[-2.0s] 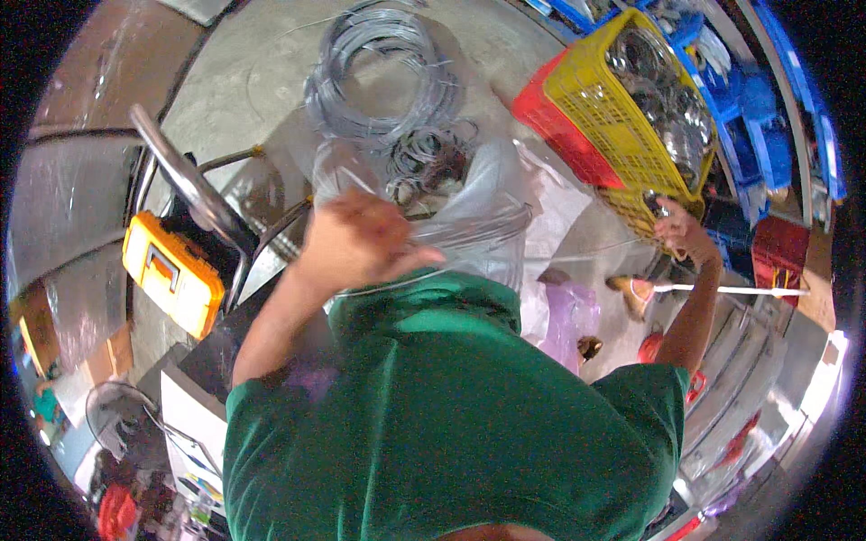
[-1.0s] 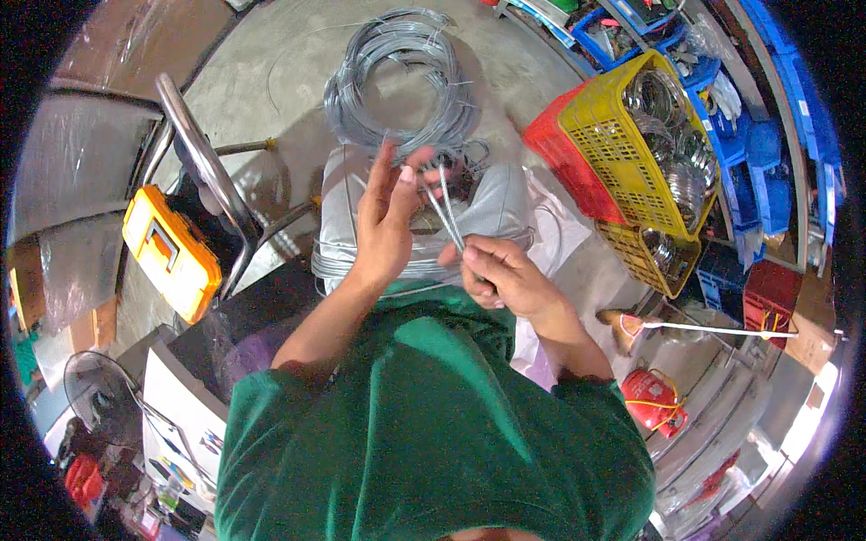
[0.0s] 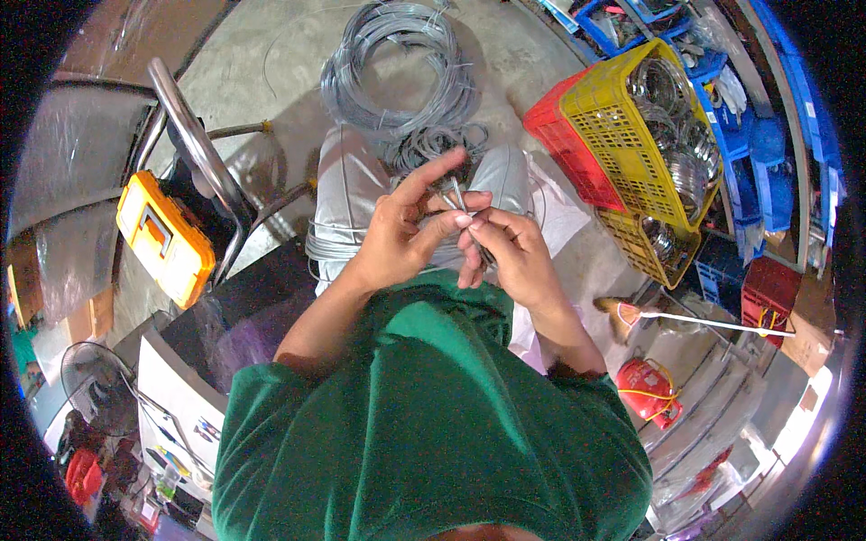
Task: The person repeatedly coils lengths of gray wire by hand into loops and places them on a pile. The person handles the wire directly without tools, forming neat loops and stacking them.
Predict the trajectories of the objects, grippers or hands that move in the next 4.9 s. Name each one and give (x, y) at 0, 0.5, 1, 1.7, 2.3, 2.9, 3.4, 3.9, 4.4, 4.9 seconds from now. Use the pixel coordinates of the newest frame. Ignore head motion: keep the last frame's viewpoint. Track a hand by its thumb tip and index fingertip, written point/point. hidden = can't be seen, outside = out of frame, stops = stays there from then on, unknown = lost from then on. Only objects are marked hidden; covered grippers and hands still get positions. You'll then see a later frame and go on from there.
gray wire length: (461, 203) (458, 211) (460, 203) (456, 232) (506, 233) (443, 86) (399, 160) (406, 214) (466, 211) (389, 136)
left hand: (461, 216)/(461, 163) (443, 207)/(438, 172) (450, 204)/(453, 167) (442, 234)/(447, 222) (498, 236)/(512, 262) (472, 148)/(478, 145) (472, 197)/(463, 201) (494, 258)/(442, 286) (463, 234)/(432, 237) (237, 110)/(237, 189)
right hand: (475, 220)/(464, 244) (467, 223)/(457, 239) (468, 224)/(453, 229) (486, 235)/(483, 221) (515, 224)/(509, 210) (480, 218)/(479, 216) (497, 208)/(510, 195) (502, 228)/(444, 201) (480, 218)/(479, 198) (501, 138)/(489, 126)

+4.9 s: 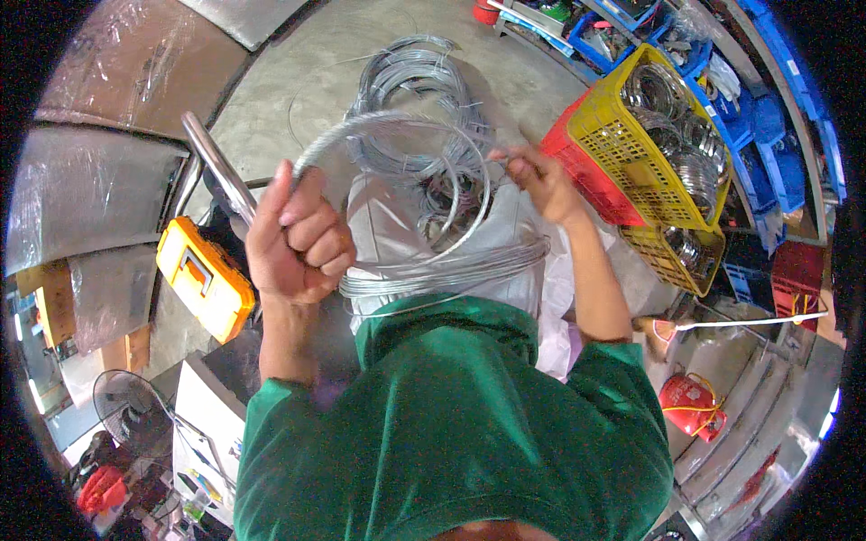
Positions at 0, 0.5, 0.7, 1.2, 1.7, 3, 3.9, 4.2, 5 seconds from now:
gray wire length: (399, 176) (423, 135) (437, 167) (461, 152) (383, 146) (434, 203) (408, 138) (399, 117) (425, 158)
left hand: (274, 160)/(278, 221) (324, 166)/(324, 235) (373, 166)/(357, 231) (378, 190)/(377, 248) (228, 160)/(251, 230) (398, 198)/(402, 226) (410, 155)/(415, 175) (257, 107)/(262, 176) (442, 202)/(416, 204)
right hand: (502, 168)/(491, 159) (541, 126)/(542, 38) (490, 155)/(479, 129) (535, 126)/(543, 102) (470, 149)/(456, 163) (450, 203)/(428, 176) (455, 197)/(454, 168) (501, 86)/(483, 86) (441, 243)/(451, 229)

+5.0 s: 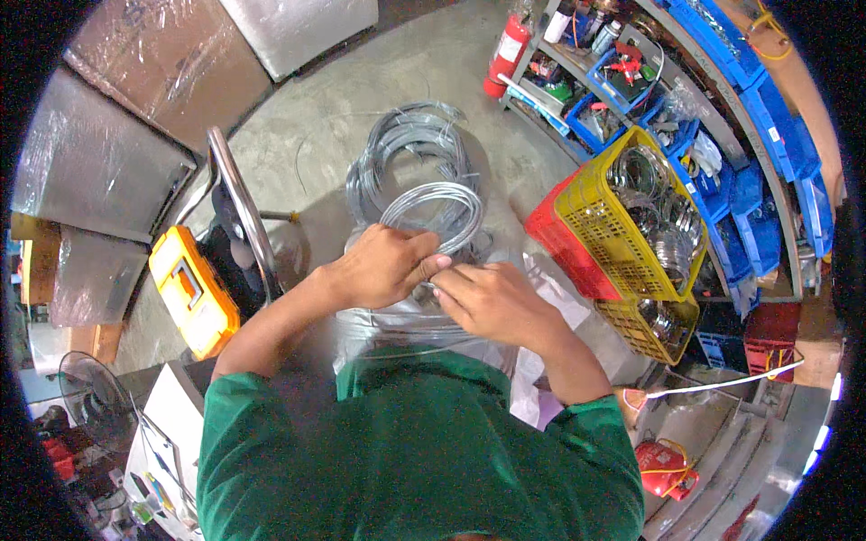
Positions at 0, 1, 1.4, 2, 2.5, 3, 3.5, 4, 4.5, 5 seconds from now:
gray wire length: (432, 220) (434, 237) (419, 214) (422, 240) (429, 293) (445, 291) (439, 328) (450, 304) (423, 257) (446, 270)
left hand: (441, 260)/(418, 259) (374, 182)/(374, 228) (371, 180)/(374, 223) (368, 207)/(367, 253) (402, 268)/(394, 307) (418, 298)/(418, 319) (420, 348)/(417, 335) (423, 314)/(421, 315) (415, 248)/(420, 273) (441, 270)/(451, 288)
right hand: (436, 295)/(445, 284) (476, 214)/(448, 221) (467, 225)/(461, 239) (486, 234)/(486, 220) (495, 265)/(517, 255) (511, 277)/(521, 266) (479, 341)/(489, 318) (460, 329)/(463, 289) (474, 318)/(476, 297) (482, 301)/(485, 281)

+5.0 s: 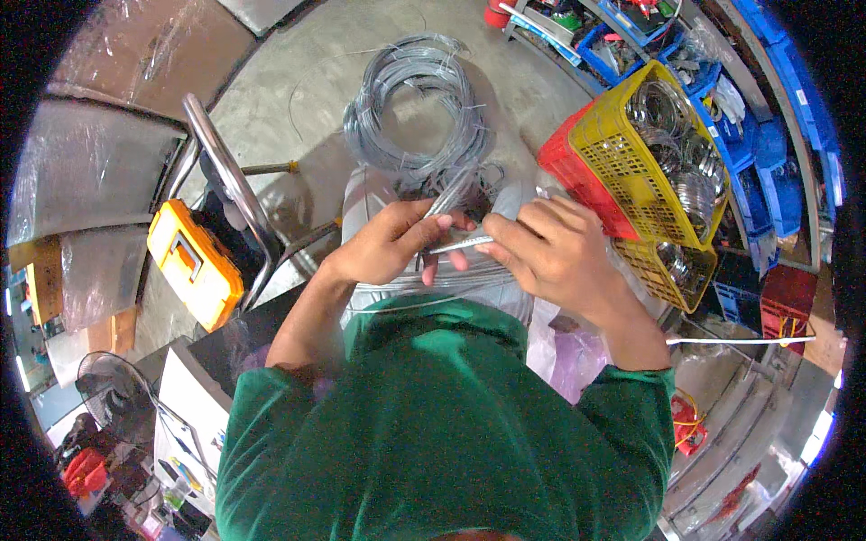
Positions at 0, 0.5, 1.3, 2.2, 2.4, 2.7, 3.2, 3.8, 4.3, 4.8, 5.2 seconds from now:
gray wire length: (451, 216) (465, 245) (473, 248) (442, 204) (433, 212) (450, 253) (454, 229) (440, 228) (446, 216) (475, 191) (447, 185)
left hand: (445, 216)/(458, 235) (459, 273)/(437, 288) (430, 192)/(416, 223) (399, 177)/(407, 212) (370, 174)/(374, 212) (393, 206)/(386, 255) (404, 194)/(401, 234) (380, 194)/(383, 225) (385, 192)/(411, 215) (401, 204)/(409, 202) (409, 261)/(405, 254)
right hand: (494, 251)/(497, 228) (514, 217)/(530, 191) (501, 159)/(500, 174) (474, 218)/(481, 201) (492, 227)/(498, 209) (526, 225)/(534, 210) (496, 216)/(479, 221) (500, 223)/(472, 233) (498, 211)/(467, 212) (486, 175)/(487, 179) (469, 176)/(483, 165)

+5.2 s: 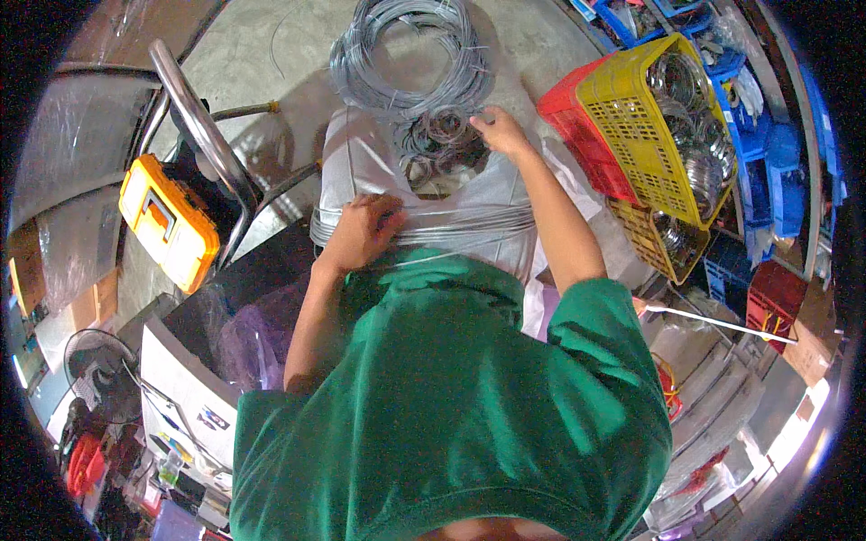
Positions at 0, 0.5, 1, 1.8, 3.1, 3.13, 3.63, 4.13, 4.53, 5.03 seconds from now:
gray wire length: hidden (427, 226) (471, 192) (499, 183) (445, 149) (445, 150) (414, 177) (512, 202) (380, 16) (494, 114)
left hand: (401, 213)/(396, 204) (409, 229)/(402, 223) (419, 208)/(405, 194) (430, 189)/(389, 177) (443, 160)/(442, 131) (444, 162)/(444, 134) (373, 157)/(363, 161) (485, 253)/(474, 255) outside/(281, 49) (551, 179)/(511, 177)
right hand: (469, 119)/(484, 109) (448, 228)/(453, 223) (522, 203)/(531, 194) (743, 189)/(746, 175) (447, 176)/(457, 213) (448, 177)/(457, 215) (473, 207)/(464, 206) (545, 190)/(542, 179) (496, 125)/(471, 107) (511, 208)/(523, 199)

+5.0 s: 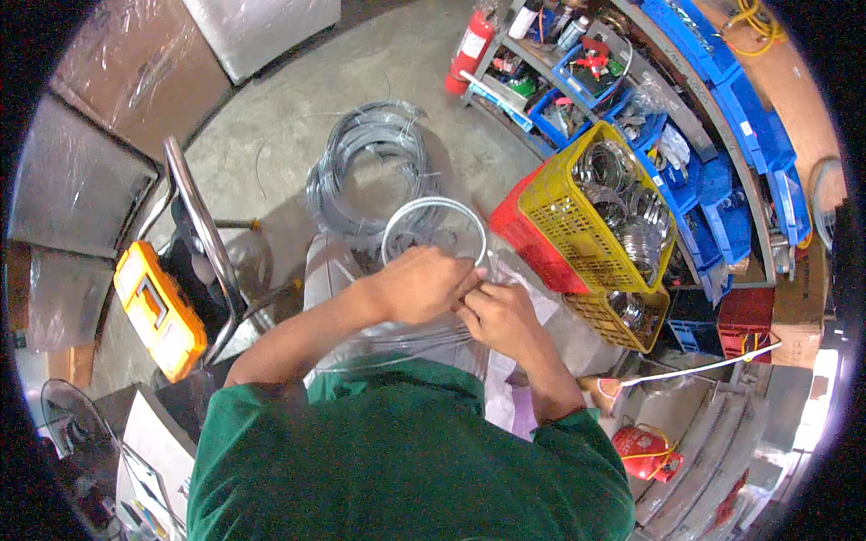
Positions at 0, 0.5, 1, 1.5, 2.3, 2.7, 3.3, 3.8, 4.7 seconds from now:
gray wire length: (434, 237) (409, 257) (418, 294) (434, 286) (430, 247) (407, 241) (397, 285) (412, 295) (417, 245)
left hand: (479, 281)/(451, 284) (466, 283)/(444, 295) (453, 339)/(424, 338) (398, 286)/(363, 334) (454, 312)/(426, 298) (423, 308)/(403, 293) (422, 332)/(401, 319) (364, 296)/(328, 344) (440, 302)/(422, 290)
right hand: (454, 309)/(464, 301) (447, 302)/(469, 286) (454, 321)/(449, 300) (503, 254)/(494, 230) (400, 336)/(398, 333) (411, 329)/(427, 335) (430, 324)/(434, 315) (533, 256)/(527, 245) (410, 330)/(420, 331)

